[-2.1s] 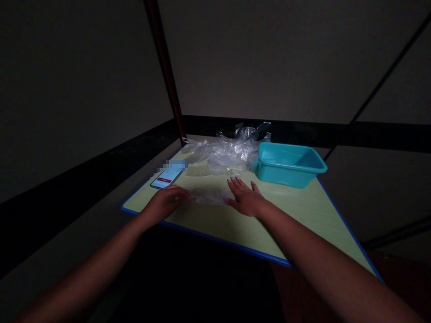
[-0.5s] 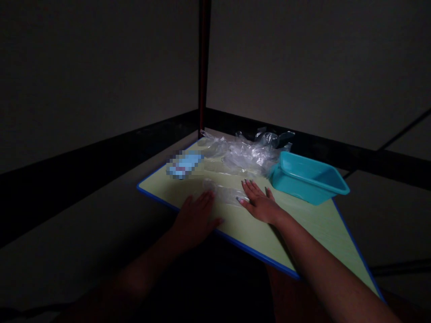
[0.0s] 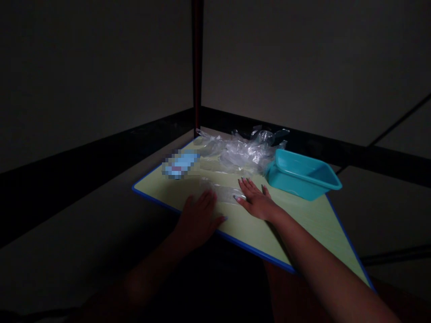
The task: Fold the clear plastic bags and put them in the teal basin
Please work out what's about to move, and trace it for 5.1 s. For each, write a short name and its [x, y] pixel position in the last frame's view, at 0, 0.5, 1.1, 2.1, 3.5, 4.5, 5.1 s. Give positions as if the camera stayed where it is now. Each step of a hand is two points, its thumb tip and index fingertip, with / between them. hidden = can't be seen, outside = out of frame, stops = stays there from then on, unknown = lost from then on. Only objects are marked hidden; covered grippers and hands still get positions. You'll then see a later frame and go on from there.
clear plastic bag: [222, 193] [222, 193] [222, 193] [222, 193] [222, 193] [241, 197] [240, 196]
left hand: [221, 215]/[217, 196] [242, 214]/[233, 191] [211, 195]/[206, 181] [211, 195]/[207, 176] [220, 195]/[223, 179] [244, 181]/[232, 192] [231, 156]/[240, 184]
right hand: [236, 197]/[239, 180] [239, 194]/[240, 179] [238, 194]/[239, 180] [240, 195]/[241, 177] [240, 198]/[245, 179] [258, 188]/[260, 188] [251, 201]/[257, 195]

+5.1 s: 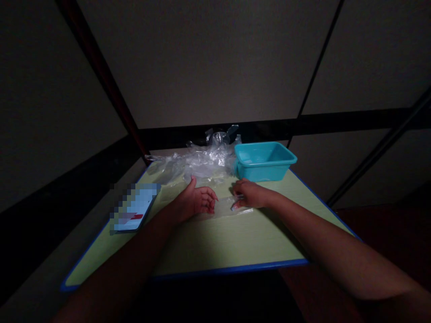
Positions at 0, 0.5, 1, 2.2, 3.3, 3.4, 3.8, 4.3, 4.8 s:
clear plastic bag: [222, 207] [220, 206] [222, 206] [212, 207] [223, 207] [224, 207] [223, 205] [224, 201] [228, 198]
left hand: [193, 174]/[215, 200] [195, 174]/[214, 198] [198, 175]/[216, 200] [190, 170]/[180, 187] [205, 203]/[217, 206] [204, 207]/[218, 210] [203, 209]/[217, 214] [204, 212]/[222, 214] [225, 219]/[233, 213]
right hand: [234, 209]/[237, 200] [235, 201]/[238, 199] [235, 190]/[240, 194] [235, 192]/[242, 195] [237, 190]/[244, 193] [237, 190]/[243, 193] [237, 188]/[244, 192] [231, 181]/[244, 185] [235, 171]/[243, 179]

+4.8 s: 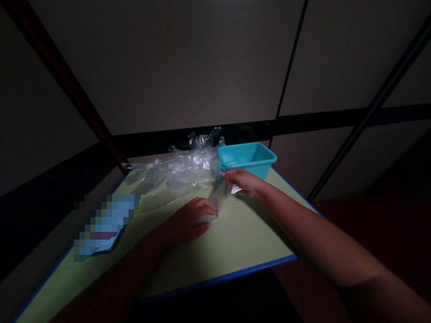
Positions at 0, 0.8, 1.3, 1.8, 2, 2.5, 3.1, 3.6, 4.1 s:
clear plastic bag: [215, 202] [213, 204] [210, 211] [204, 216] [196, 223] [193, 226] [197, 224] [196, 225] [210, 214]
left hand: [211, 225]/[219, 217] [203, 207]/[209, 204] [186, 198]/[184, 202] [187, 216]/[181, 212] [188, 212]/[183, 210] [187, 217]/[186, 214] [192, 218]/[190, 218] [188, 225]/[188, 217] [189, 187]/[191, 204]
right hand: [219, 174]/[228, 181] [218, 177]/[229, 184] [229, 186]/[242, 191] [215, 209]/[207, 198] [206, 231]/[194, 220] [201, 241]/[190, 220] [204, 217]/[194, 213] [205, 225]/[192, 222] [224, 184]/[231, 187]

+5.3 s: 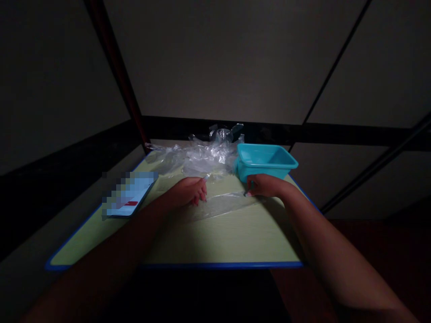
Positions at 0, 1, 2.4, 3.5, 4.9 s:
clear plastic bag: [220, 205] [218, 204] [223, 206] [227, 209] [230, 209]
left hand: [209, 178]/[205, 193] [205, 173]/[203, 188] [211, 180]/[210, 197] [209, 181]/[216, 195] [208, 179]/[221, 201]
right hand: [249, 195]/[249, 190] [253, 198]/[255, 194] [249, 197]/[253, 196] [250, 200]/[251, 200] [248, 193]/[251, 195]

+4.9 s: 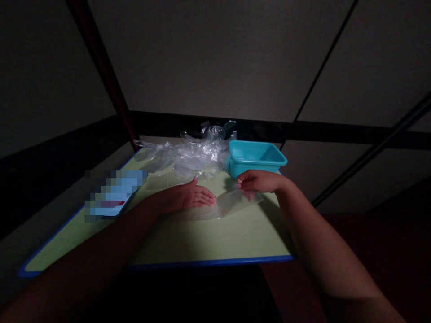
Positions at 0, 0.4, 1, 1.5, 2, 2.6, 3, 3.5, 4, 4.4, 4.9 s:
clear plastic bag: [221, 206] [220, 202] [216, 198] [206, 204] [202, 202] [202, 202] [201, 203] [198, 206] [198, 209] stops
left hand: [199, 176]/[213, 199] [198, 174]/[213, 199] [198, 174]/[211, 196] [200, 175]/[209, 195] [196, 170]/[207, 191] [198, 170]/[206, 195] [190, 164]/[203, 184] [202, 184]/[200, 194] [196, 193]/[190, 200] [192, 203]/[185, 205] [186, 204]/[180, 205]
right hand: [239, 190]/[242, 192] [224, 182]/[228, 185] [221, 169]/[218, 185] [221, 196]/[208, 194] [217, 188]/[211, 178] [213, 198]/[207, 183] [213, 203]/[212, 198] [211, 206]/[216, 204] [210, 198]/[208, 200] [210, 197]/[205, 199] [215, 205]/[207, 198]

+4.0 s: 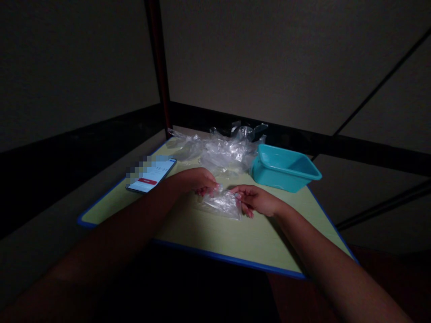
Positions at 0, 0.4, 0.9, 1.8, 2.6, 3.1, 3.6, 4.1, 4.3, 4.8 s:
clear plastic bag: [221, 204] [221, 204] [219, 204] [216, 205] [213, 204] [211, 202] [212, 209] stops
left hand: [220, 189]/[212, 194] [215, 197]/[207, 198] [209, 196]/[203, 196] [204, 197]/[199, 194] [203, 196]/[199, 194] [206, 192]/[200, 191] [254, 223]/[255, 205] [216, 218]/[217, 198] [207, 211]/[207, 190] [219, 217]/[218, 198]
right hand: [233, 196]/[229, 198] [233, 195]/[226, 196] [236, 204]/[230, 195] [234, 209]/[227, 198] [221, 233]/[212, 199] [218, 244]/[206, 211] [219, 238]/[210, 204] [216, 241]/[208, 217] [217, 234]/[210, 203] [217, 221]/[218, 193]

